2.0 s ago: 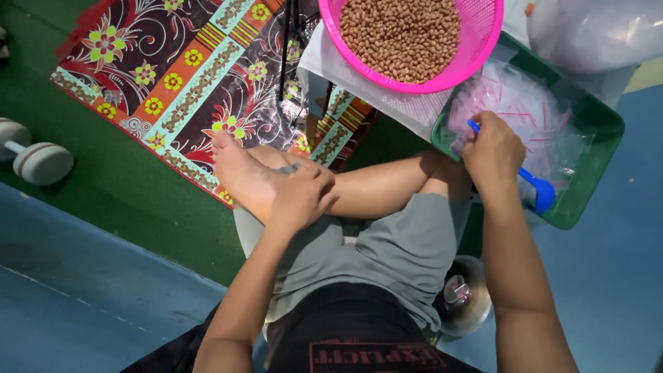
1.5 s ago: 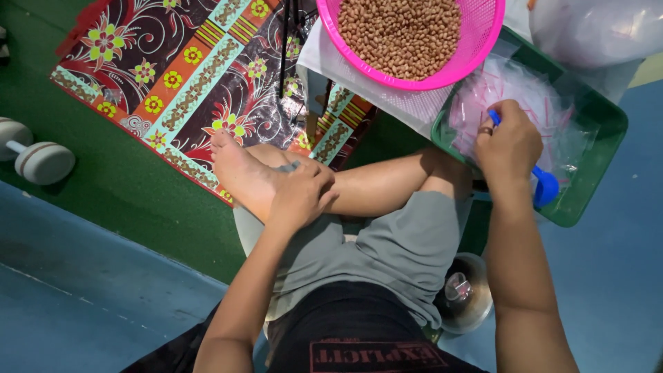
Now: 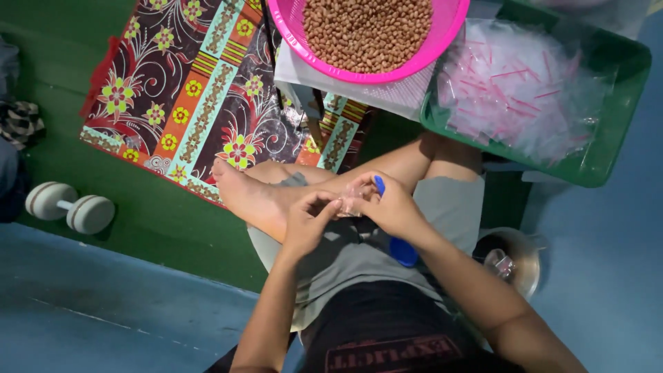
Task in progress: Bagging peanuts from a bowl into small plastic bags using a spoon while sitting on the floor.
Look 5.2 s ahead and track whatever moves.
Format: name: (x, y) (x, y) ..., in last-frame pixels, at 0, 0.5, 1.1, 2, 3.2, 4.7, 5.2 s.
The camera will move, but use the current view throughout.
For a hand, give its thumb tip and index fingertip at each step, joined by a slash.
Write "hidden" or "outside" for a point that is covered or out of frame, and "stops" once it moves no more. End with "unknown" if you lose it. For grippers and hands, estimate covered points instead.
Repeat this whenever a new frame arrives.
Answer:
blue plastic spoon: (393, 222) (394, 221) (392, 219) (392, 218) (383, 214) (379, 215) (391, 224)
small clear zip bag: (350, 200) (347, 198) (348, 195) (349, 191) (344, 202) (346, 205) (336, 198)
left hand: (341, 202)/(338, 199) (339, 200)/(336, 197) (329, 195)/(331, 193) (332, 197)/(319, 173) (345, 209)/(342, 205) (344, 219)/(348, 210) (335, 212)/(334, 203)
right hand: (351, 204)/(354, 185) (357, 191)/(355, 178) (366, 184)/(361, 178) (357, 193)/(358, 184) (344, 210)/(346, 202) (349, 210)/(354, 204) (376, 191)/(361, 192)

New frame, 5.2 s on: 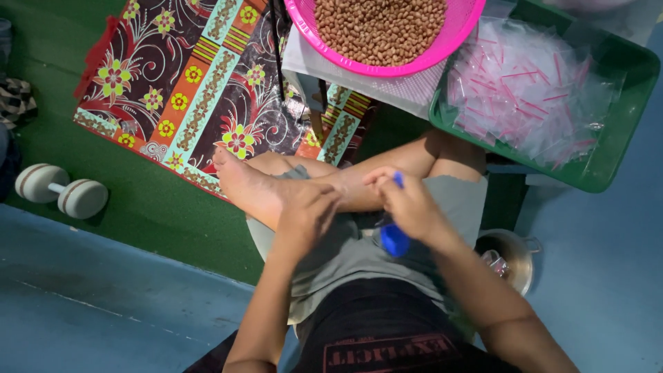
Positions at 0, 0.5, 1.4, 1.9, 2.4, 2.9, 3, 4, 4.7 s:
blue plastic spoon: (396, 216) (460, 48) (430, 34) (434, 31) (426, 55) (348, 141) (340, 146) (397, 205) (397, 207)
small clear zip bag: (340, 188) (312, 159) (312, 162) (312, 166) (305, 158) (299, 139) (297, 141) (356, 193) (354, 197)
left hand: (338, 202)/(338, 193) (304, 186)/(303, 174) (305, 183)/(304, 173) (307, 183)/(306, 174) (299, 171)/(299, 161) (302, 146)/(285, 134) (303, 144)/(284, 135) (354, 196)/(349, 193) (351, 201)/(350, 197)
right hand: (381, 181)/(366, 182) (493, 92)/(489, 64) (461, 62)/(454, 42) (461, 66)/(460, 45) (481, 88)/(469, 66) (397, 185)/(393, 158) (387, 196)/(381, 167) (361, 200)/(363, 178) (360, 199)/(358, 194)

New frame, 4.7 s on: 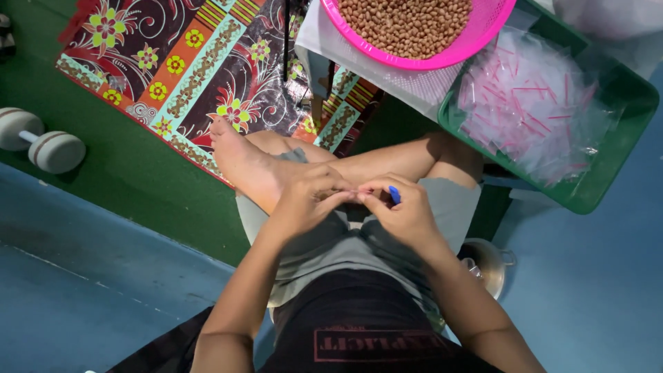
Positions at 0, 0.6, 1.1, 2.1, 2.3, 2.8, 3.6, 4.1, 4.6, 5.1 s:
blue plastic spoon: (398, 209) (401, 210) (395, 212) (390, 212) (402, 207) (564, 182) (568, 151) (556, 157) (561, 160) (555, 169)
small clear zip bag: (355, 194) (358, 194) (357, 199) (357, 203) (358, 198) (603, 138) hidden hidden hidden hidden
small clear zip bag: hidden hidden hidden hidden hidden hidden hidden (509, 117) (511, 123) (507, 132)
left hand: (352, 197)/(351, 193) (349, 195)/(350, 191) (356, 200)/(353, 195) (357, 202)/(354, 199) (353, 199)/(354, 196) (353, 176)/(341, 160) (353, 171)/(336, 159) (355, 175)/(338, 161) (353, 171)/(335, 159) (353, 170)/(334, 159)
right hand: (362, 197)/(361, 191) (365, 195)/(365, 188) (360, 198)/(361, 196) (357, 201)/(362, 200) (361, 201)/(365, 198) outside/(662, 142) (503, 112)/(529, 93) (510, 123)/(513, 121) (517, 125)/(524, 124) (513, 135)/(513, 125)

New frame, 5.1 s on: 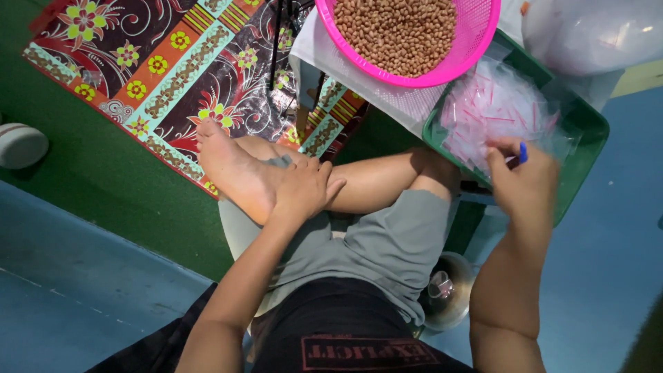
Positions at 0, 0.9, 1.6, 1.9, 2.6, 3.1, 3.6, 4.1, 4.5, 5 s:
blue plastic spoon: (528, 186) (395, 230) (391, 232) (386, 232) (384, 229) (381, 228) (380, 231) (383, 232) (455, 164) (445, 76)
small clear zip bag: (487, 151) (352, 202) (348, 200) (353, 188) (342, 201) (344, 198) (346, 196) (348, 202) (318, 179) (320, 176)
left hand: (342, 179)/(323, 167) (350, 221)/(343, 200) (341, 205)/(341, 198) (348, 218)/(343, 209) (337, 197)/(332, 197) (337, 206)/(334, 206) (340, 208)/(341, 206) (332, 210)/(342, 205) (317, 191)/(321, 178) (319, 192)/(322, 180)
right hand: (493, 154)/(493, 145) (366, 200)/(365, 192) (355, 210)/(362, 203) (345, 217)/(355, 207) (350, 209)/(354, 204) (345, 208)/(353, 202) (349, 207)/(352, 201) (353, 205)/(356, 198) (525, 175)/(489, 163) (448, 105)/(454, 84)

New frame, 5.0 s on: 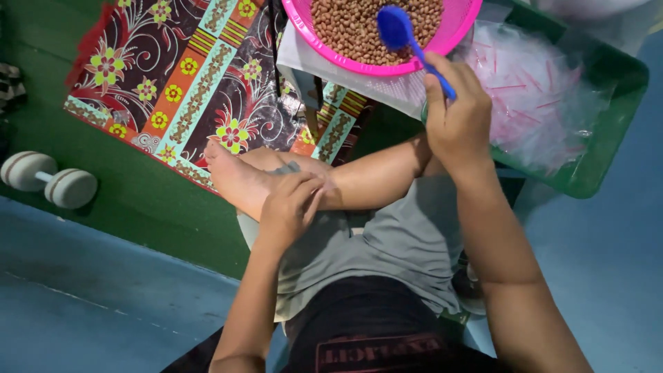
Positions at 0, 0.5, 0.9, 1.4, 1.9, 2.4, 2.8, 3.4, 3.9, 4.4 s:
blue plastic spoon: (416, 50) (412, 57) (410, 56) (417, 50) (426, 45) (422, 45) (414, 51) (412, 52) (420, 50) (427, 107)
right hand: (427, 80)/(428, 56) (435, 79)/(431, 61) (432, 80)/(429, 62) (444, 78)/(441, 59) (446, 79)/(445, 57) (444, 78)/(443, 59) (438, 75)/(434, 58) (440, 74)/(434, 56) (450, 75)/(446, 56) (485, 126)/(471, 108)

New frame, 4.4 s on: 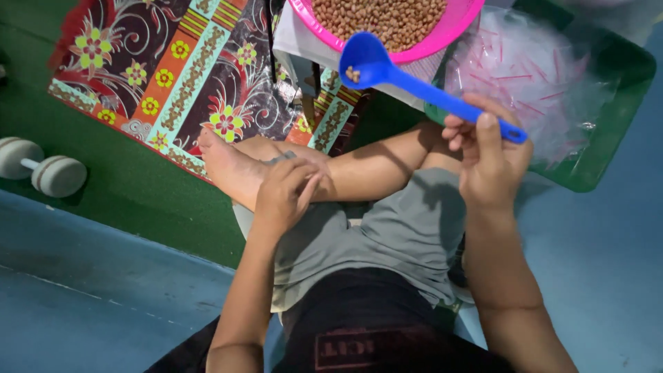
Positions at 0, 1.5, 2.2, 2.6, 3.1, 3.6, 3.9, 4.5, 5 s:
blue plastic spoon: (429, 93) (413, 195) (397, 212) (397, 215) (399, 215) (397, 217) (398, 217) (397, 218) (486, 178)
small clear zip bag: (315, 168) (309, 152) (353, 202) (355, 204) (355, 202) (353, 203) (354, 204) (355, 205) (457, 126)
left hand: (321, 178)/(318, 169) (322, 161)/(318, 156) (354, 212)/(351, 201) (354, 209)/(355, 203) (349, 205)/(349, 199) (349, 205)/(349, 202) (351, 208)/(350, 204) (351, 207)/(351, 205) (332, 171)/(327, 161)
right hand: (489, 115)/(474, 95) (489, 239)/(448, 212) (360, 206)/(359, 200) (358, 206)/(358, 200) (363, 203)/(362, 198) (360, 206)/(359, 199) (361, 206)/(360, 201) (359, 207)/(360, 206) (509, 119)/(507, 120)

